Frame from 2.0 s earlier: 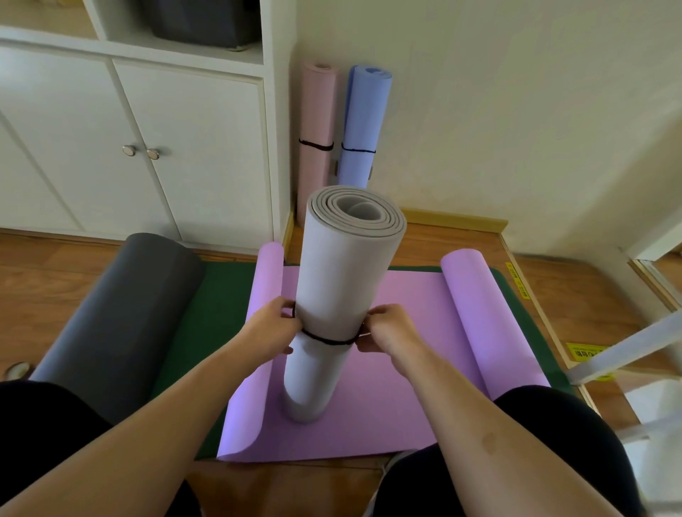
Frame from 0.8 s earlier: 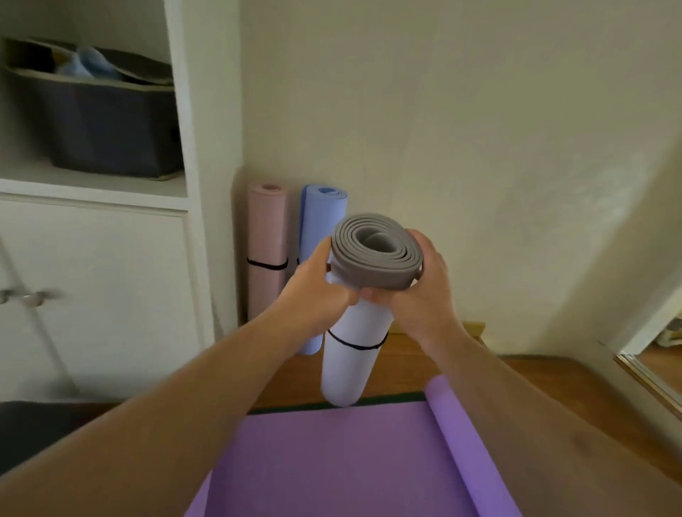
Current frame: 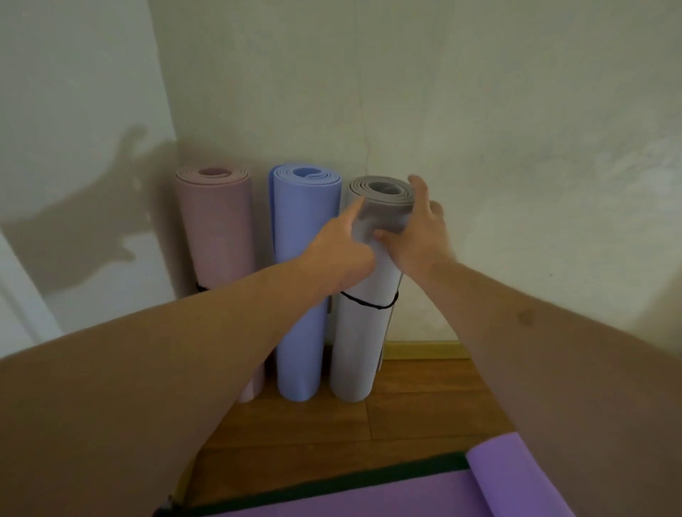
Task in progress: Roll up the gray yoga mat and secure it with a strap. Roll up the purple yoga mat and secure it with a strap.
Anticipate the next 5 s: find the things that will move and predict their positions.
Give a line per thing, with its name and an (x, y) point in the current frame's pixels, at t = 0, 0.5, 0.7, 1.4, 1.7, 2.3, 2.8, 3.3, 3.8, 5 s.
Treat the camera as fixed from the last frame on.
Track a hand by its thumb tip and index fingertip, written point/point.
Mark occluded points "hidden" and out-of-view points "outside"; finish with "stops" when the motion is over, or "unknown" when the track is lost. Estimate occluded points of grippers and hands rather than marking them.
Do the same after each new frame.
light gray rolled yoga mat with black strap: (370, 290) (370, 282) (357, 451) stops
purple yoga mat: (416, 496) (416, 496) (416, 496) (416, 496) (416, 496) outside outside outside outside hidden
left hand: (364, 257)/(365, 194) (346, 284)/(349, 229) (338, 295)/(338, 236) outside outside outside outside unknown
right hand: (375, 230)/(411, 178) (398, 237)/(407, 179) (412, 247)/(426, 185) outside unknown

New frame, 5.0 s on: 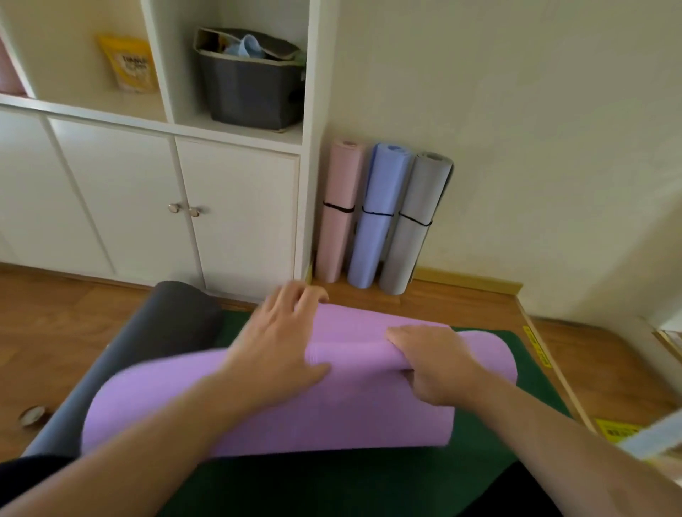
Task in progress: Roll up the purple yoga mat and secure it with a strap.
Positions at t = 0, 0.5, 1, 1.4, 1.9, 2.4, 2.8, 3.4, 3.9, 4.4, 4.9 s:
purple yoga mat: (336, 384) (350, 386) (336, 385) (341, 389) (342, 403) (342, 402) (343, 403) (342, 407) (343, 409) (346, 402) (348, 410)
left hand: (337, 370)/(327, 306) (306, 384)/(294, 353) (321, 387)/(295, 353) (329, 389)/(292, 366) (326, 406)/(296, 381) (321, 416)/(289, 401) (319, 404)/(302, 394) (310, 430)/(292, 409) (312, 433)/(298, 422) (319, 419)/(310, 395) (316, 427)/(303, 418)
right hand: (409, 370)/(403, 358) (411, 398)/(412, 356) (370, 394)/(389, 360) (364, 400)/(392, 372) (366, 403)/(394, 396) (365, 427)/(391, 402) (373, 415)/(390, 411) (368, 437)/(389, 413) (373, 441)/(394, 439) (378, 422)/(398, 415) (376, 457)/(397, 424)

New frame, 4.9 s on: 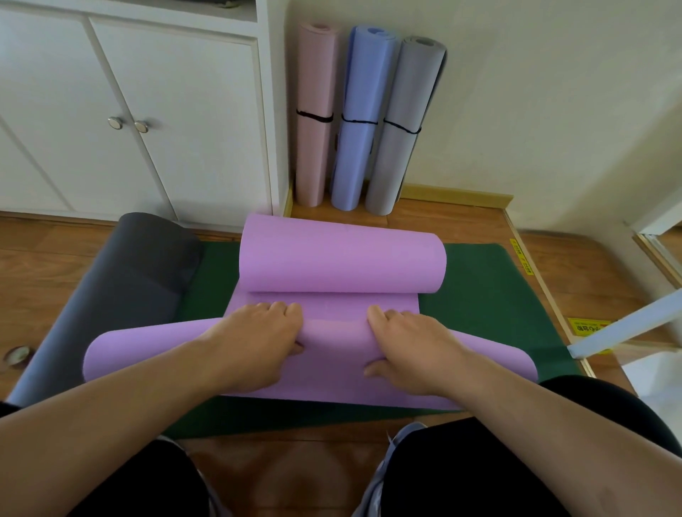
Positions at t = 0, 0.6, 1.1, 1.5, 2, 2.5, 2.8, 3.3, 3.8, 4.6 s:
purple yoga mat: (332, 323) (334, 321) (337, 315) (340, 315) (340, 305) (344, 309) stops
left hand: (299, 341)/(284, 334) (304, 343)/(292, 328) (310, 355)/(297, 325) (310, 347)/(300, 320) (310, 323)/(305, 315) (320, 344)/(307, 321) (332, 347)/(314, 314) (328, 339)/(309, 321) (313, 344)/(310, 325) (317, 342)/(314, 324)
right hand: (363, 364)/(383, 332) (363, 354)/(377, 333) (366, 355)/(383, 327) (366, 353)/(382, 327) (371, 336)/(373, 304) (369, 344)/(378, 313) (378, 342)/(384, 327) (365, 340)/(375, 322) (371, 355)/(378, 317) (385, 348)/(379, 326)

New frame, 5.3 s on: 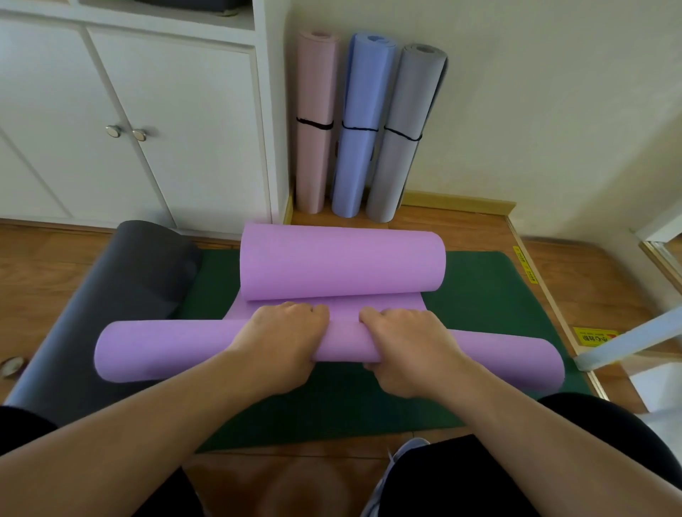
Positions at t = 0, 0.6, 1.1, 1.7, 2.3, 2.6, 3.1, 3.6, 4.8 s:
left hand: (314, 348)/(316, 328) (318, 329)/(320, 312) (308, 340)/(313, 320) (313, 349)/(313, 324) (315, 345)/(318, 320) (314, 346)/(317, 321) (313, 344)/(317, 320) (315, 348)/(319, 322) (322, 364)/(321, 330)
right hand: (369, 355)/(372, 327) (372, 346)/(372, 302) (373, 352)/(369, 310) (369, 364)/(368, 312) (371, 350)/(369, 316) (361, 361)/(361, 308) (365, 367)/(364, 311) (362, 364)/(366, 318) (368, 360)/(370, 327)

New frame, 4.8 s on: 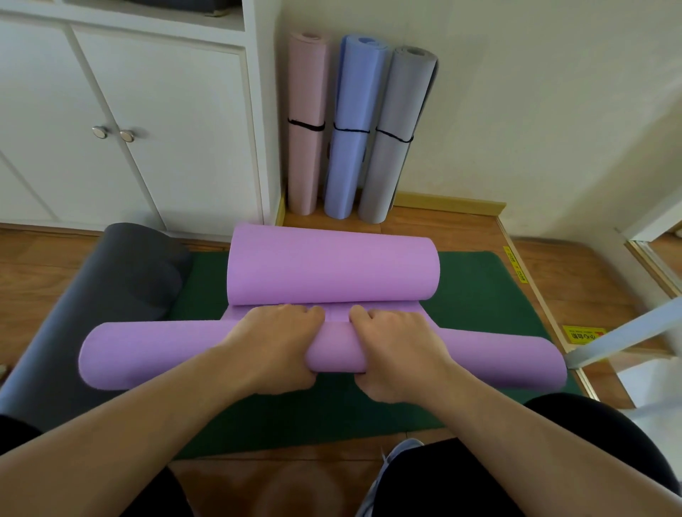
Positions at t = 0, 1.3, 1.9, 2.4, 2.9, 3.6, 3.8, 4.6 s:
left hand: (314, 368)/(313, 334) (316, 356)/(318, 322) (316, 355)/(316, 324) (307, 352)/(311, 316) (301, 352)/(305, 309) (303, 359)/(299, 319) (302, 367)/(306, 305) (305, 357)/(301, 314)
right hand: (361, 363)/(363, 330) (352, 364)/(352, 327) (350, 365)/(351, 309) (355, 361)/(361, 316) (368, 364)/(372, 324) (362, 367)/(364, 315) (369, 362)/(374, 326) (362, 366)/(363, 310)

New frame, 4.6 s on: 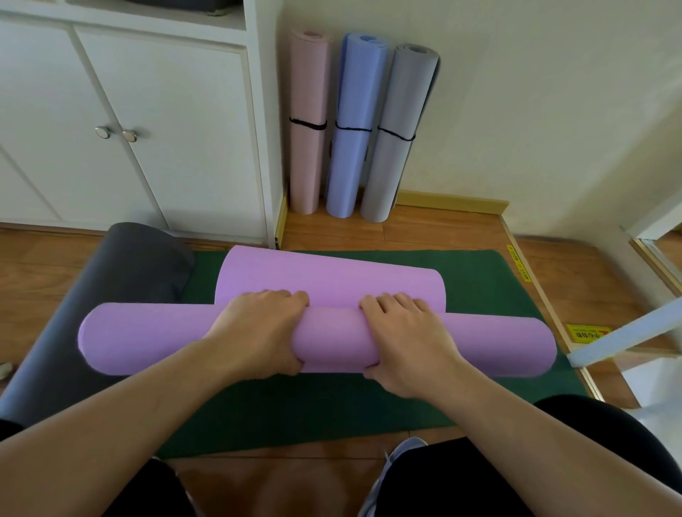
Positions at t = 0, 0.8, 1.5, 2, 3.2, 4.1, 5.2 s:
purple yoga mat: (330, 325) (334, 330) (328, 331) (325, 333) (328, 341) (327, 339) (326, 347)
left hand: (307, 355)/(303, 313) (308, 360)/(311, 304) (310, 353)/(307, 309) (305, 356)/(307, 308) (310, 372)/(310, 322) (311, 359)/(312, 310) (315, 358)/(315, 305)
right hand: (364, 364)/(365, 308) (357, 367)/(367, 323) (357, 378)/(362, 307) (355, 380)/(360, 310) (357, 370)/(361, 318) (360, 377)/(358, 305) (355, 380)/(355, 306)

